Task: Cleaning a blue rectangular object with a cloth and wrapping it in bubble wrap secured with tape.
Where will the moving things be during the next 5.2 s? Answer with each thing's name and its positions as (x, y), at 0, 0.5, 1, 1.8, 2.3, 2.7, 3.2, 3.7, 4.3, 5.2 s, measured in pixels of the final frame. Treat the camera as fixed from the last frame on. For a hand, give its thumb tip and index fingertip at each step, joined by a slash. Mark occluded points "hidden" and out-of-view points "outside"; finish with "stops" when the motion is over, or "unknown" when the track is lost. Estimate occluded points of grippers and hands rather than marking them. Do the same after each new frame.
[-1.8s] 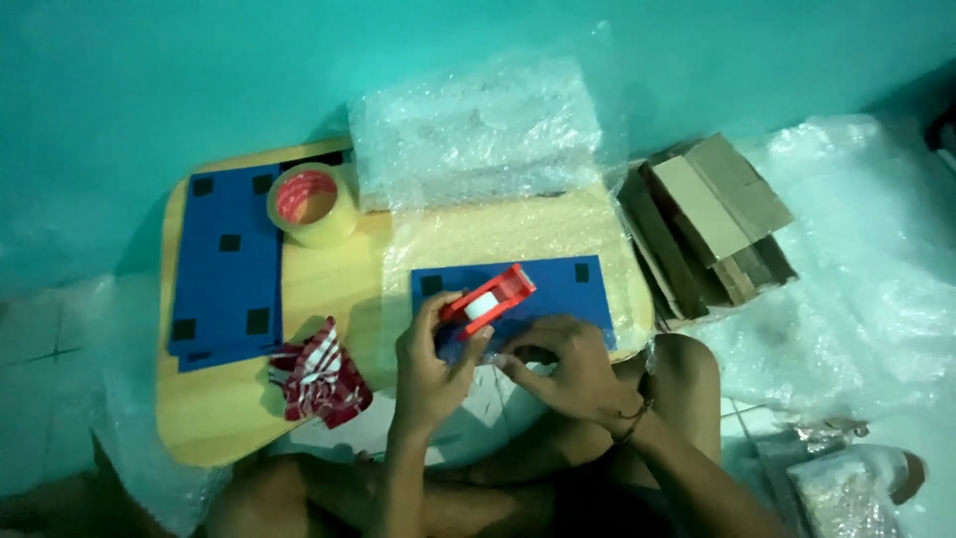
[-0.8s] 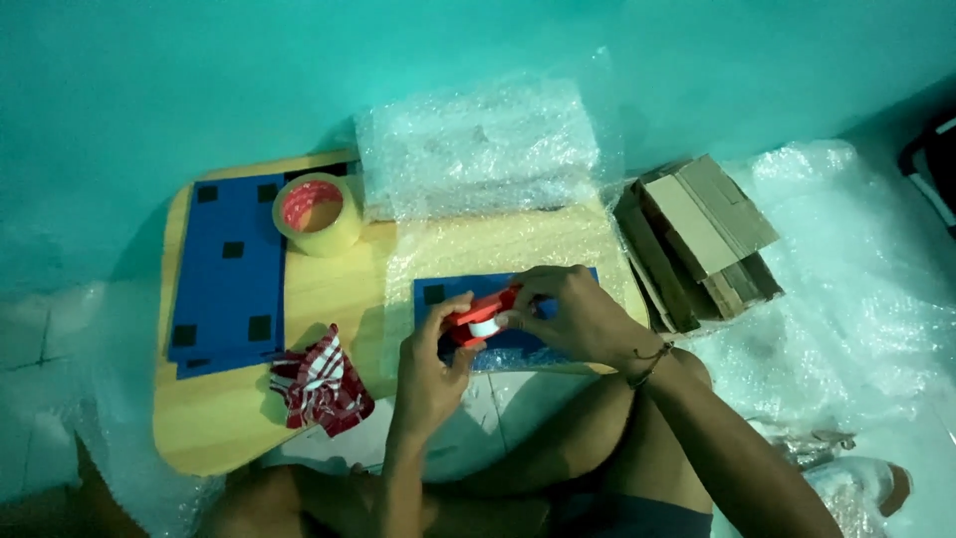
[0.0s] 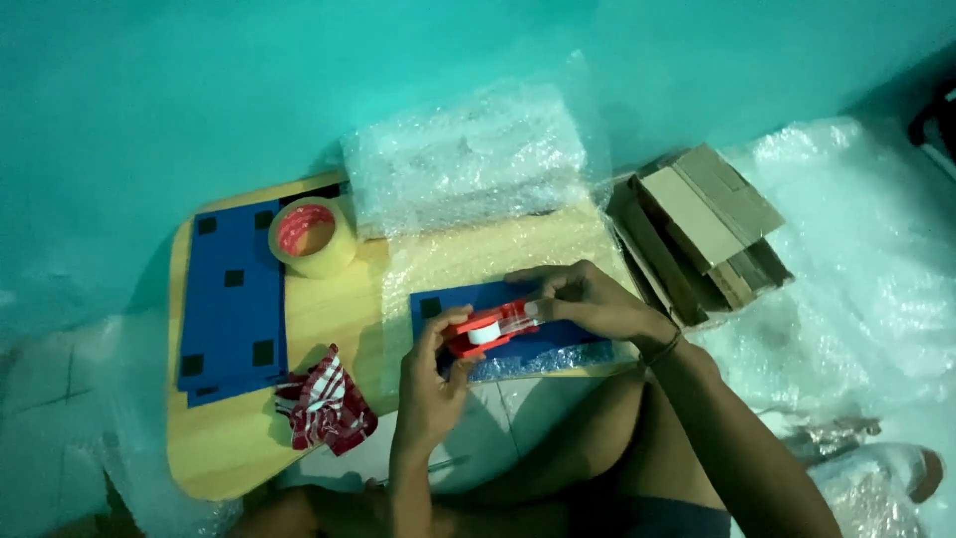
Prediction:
red tape dispenser: (491, 329) (490, 325) (486, 326) (487, 335) (487, 341) (488, 340) (487, 346) (447, 321) (373, 291) (349, 309)
left hand: (484, 357)/(468, 317) (477, 353)/(461, 309) (478, 348)/(455, 308) (473, 355)/(453, 314) (471, 362)/(452, 323) (469, 365)/(452, 323) (471, 367)/(453, 328) (439, 354)/(412, 310) (379, 324)/(332, 303) (443, 329)/(408, 306)
right hand: (540, 313)/(564, 323) (538, 313)/(552, 319) (536, 319)/(548, 319) (531, 334)/(550, 326) (529, 341)/(552, 327) (529, 337)/(550, 323) (533, 336)/(558, 317) (527, 344)/(522, 306) (510, 366)/(493, 291) (515, 366)/(496, 300)

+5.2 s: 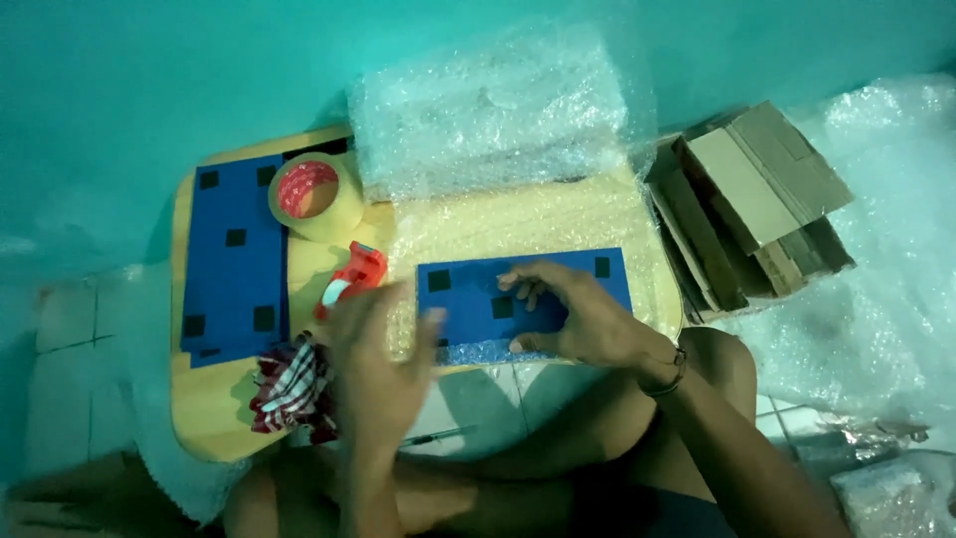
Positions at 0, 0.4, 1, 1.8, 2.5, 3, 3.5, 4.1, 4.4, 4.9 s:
red tape dispenser: (351, 282) (351, 282) (351, 282) (351, 282) (351, 282) (351, 282) (351, 282) (399, 317) (425, 361) (426, 394)
left hand: (442, 316)/(407, 289) (484, 284)/(486, 290) (467, 342)/(462, 340) (478, 330)/(476, 326) (473, 317)/(463, 294) (502, 383)/(499, 355) (487, 388)/(491, 376) (396, 354)/(378, 313) (408, 401)/(399, 376) (399, 429)/(391, 390)
right hand: (523, 354)/(506, 283) (525, 354)/(497, 285) (539, 342)/(513, 245) (537, 340)/(511, 247) (535, 340)/(510, 240) (535, 347)/(512, 244) (528, 350)/(508, 250) (498, 314)/(481, 262) (454, 387)/(453, 359) (535, 407)/(540, 405)

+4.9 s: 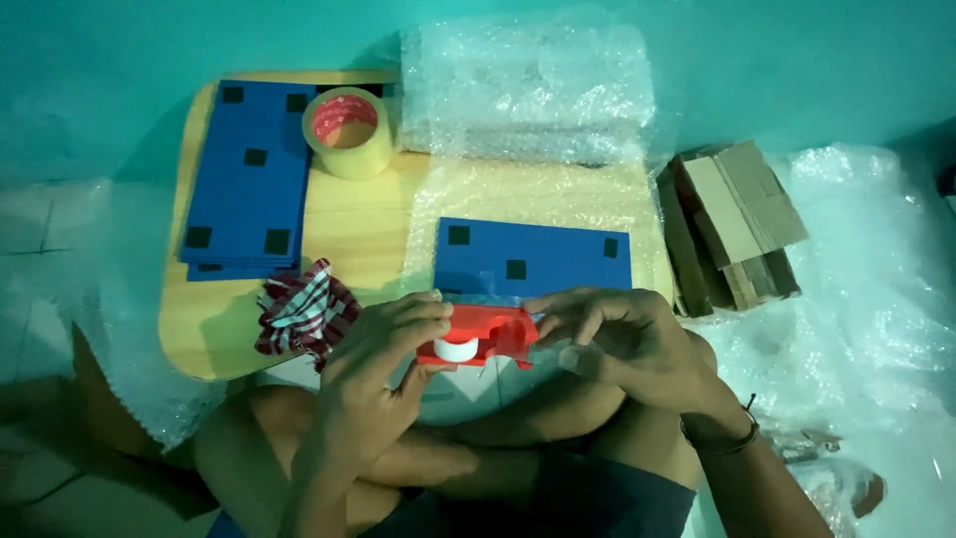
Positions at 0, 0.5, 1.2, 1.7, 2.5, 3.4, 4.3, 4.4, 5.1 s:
red tape dispenser: (475, 335) (492, 335) (362, 254) (386, 235) (370, 239) stops
left hand: (436, 368)/(445, 325) (464, 365)/(465, 324) (379, 292)/(340, 253) (449, 286)/(423, 230) (547, 332)/(545, 318) (591, 294)/(588, 266) (593, 277)/(580, 239) (580, 260)/(580, 233) (477, 376)/(470, 340)
right hand: (577, 361)/(586, 358) (558, 369)/(596, 364) (677, 344)/(668, 330) (619, 346)/(617, 327) (629, 342)/(625, 328) (613, 294)/(615, 260) (635, 294)/(623, 254) (629, 295)/(620, 257) (556, 347)/(576, 281)

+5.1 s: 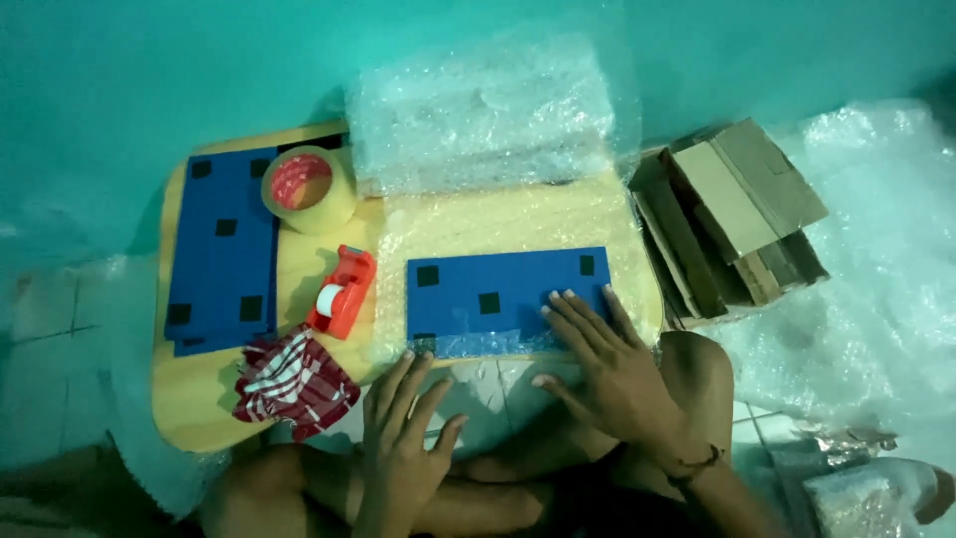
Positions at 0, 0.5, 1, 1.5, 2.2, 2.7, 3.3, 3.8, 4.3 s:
blue rectangular panel with black squares: (509, 303) (509, 303) (506, 308) (527, 341) (535, 298) (535, 322) (535, 323) (534, 318) (537, 326)
clear bubble wrap sheet: (505, 211) (505, 211) (494, 214) (514, 236) (528, 244) (525, 255) (525, 256) (523, 252) (532, 303)
left hand: (465, 416)/(450, 381) (464, 390)/(449, 356) (441, 381)/(436, 351) (439, 405)/(440, 387) (429, 278)/(441, 256) (444, 293)/(448, 270) (441, 292)/(398, 192) (445, 288)/(382, 177) (453, 289)/(380, 190)
right hand: (537, 379)/(547, 308) (577, 369)/(572, 336) (611, 381)/(608, 355) (649, 418)/(636, 387) (649, 257)/(640, 244) (630, 276)/(623, 254) (629, 224)/(666, 155) (611, 198)/(645, 147) (698, 322)/(675, 300)

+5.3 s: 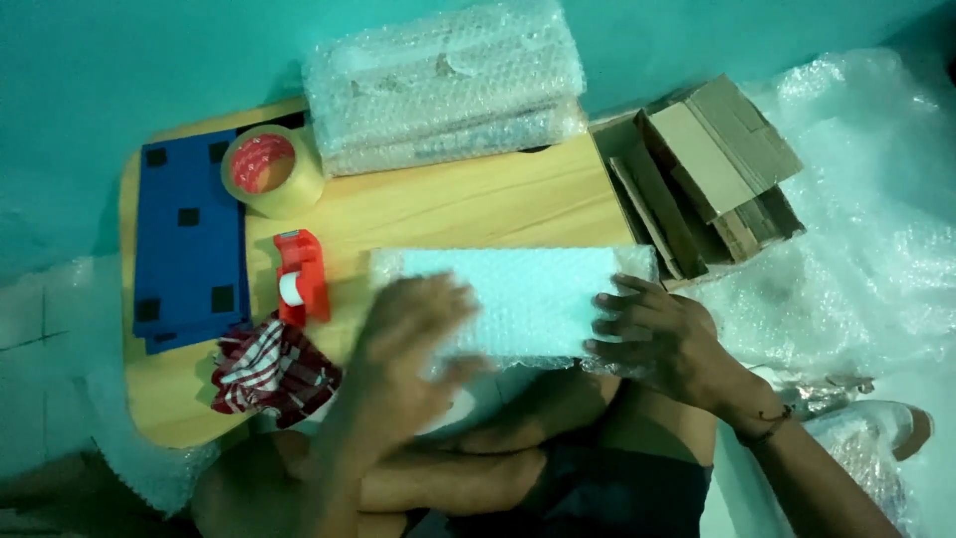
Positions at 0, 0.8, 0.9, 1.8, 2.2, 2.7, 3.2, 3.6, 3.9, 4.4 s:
red tape dispenser: (302, 278) (302, 278) (302, 278) (302, 278) (302, 278) (302, 278) (294, 275) (306, 270) (371, 234) (454, 237)
blue rectangular panel with black squares: (508, 303) (522, 311) (522, 318) (506, 292) stops
left hand: (492, 361)/(479, 308) (457, 353)/(470, 337) (448, 349)/(466, 336) (425, 260)/(425, 242) (436, 263)/(417, 243) (436, 268)/(423, 256) (348, 266)/(305, 239) (332, 310)/(277, 265) (402, 289)/(341, 248) (491, 265)/(458, 223)
right hand: (608, 373)/(586, 346) (636, 357)/(633, 345) (650, 345)/(647, 339) (601, 241)/(590, 223) (601, 247)/(595, 213) (491, 275)/(498, 237) (488, 273)/(500, 231) (492, 271)/(506, 228) (501, 266)/(519, 230) (572, 253)/(553, 211)

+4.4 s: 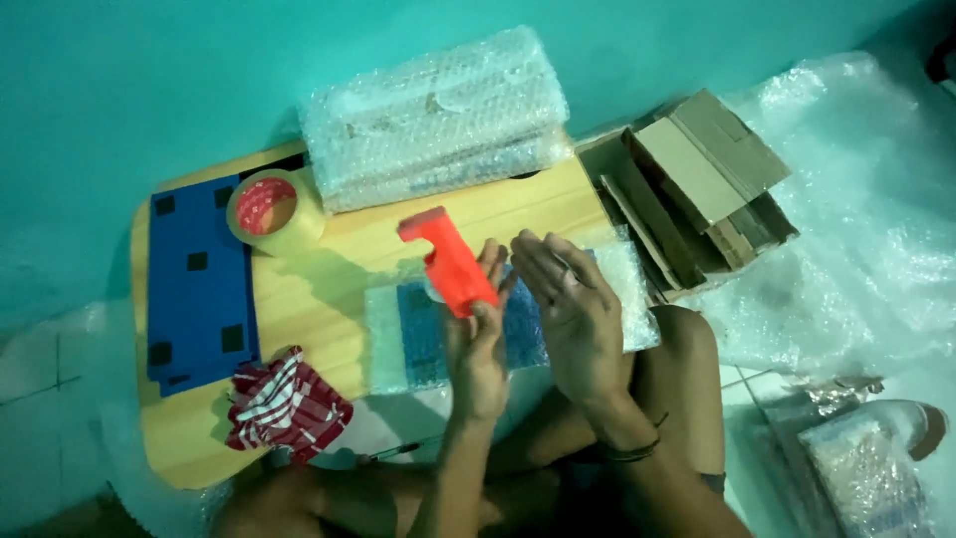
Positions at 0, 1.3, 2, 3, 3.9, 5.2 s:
red tape dispenser: (451, 263) (459, 345) (499, 392) (503, 402) (495, 409) (332, 296)
left hand: (489, 288)/(454, 248) (453, 385)/(427, 323) (459, 431)/(483, 372) (451, 442)/(477, 384) (479, 434)/(474, 382) (490, 402)/(459, 366)
right hand: (566, 273)/(546, 232) (564, 353)/(560, 309) (537, 409)/(545, 400) (578, 410)/(591, 406) (599, 359)/(611, 363) (513, 387)/(546, 310)

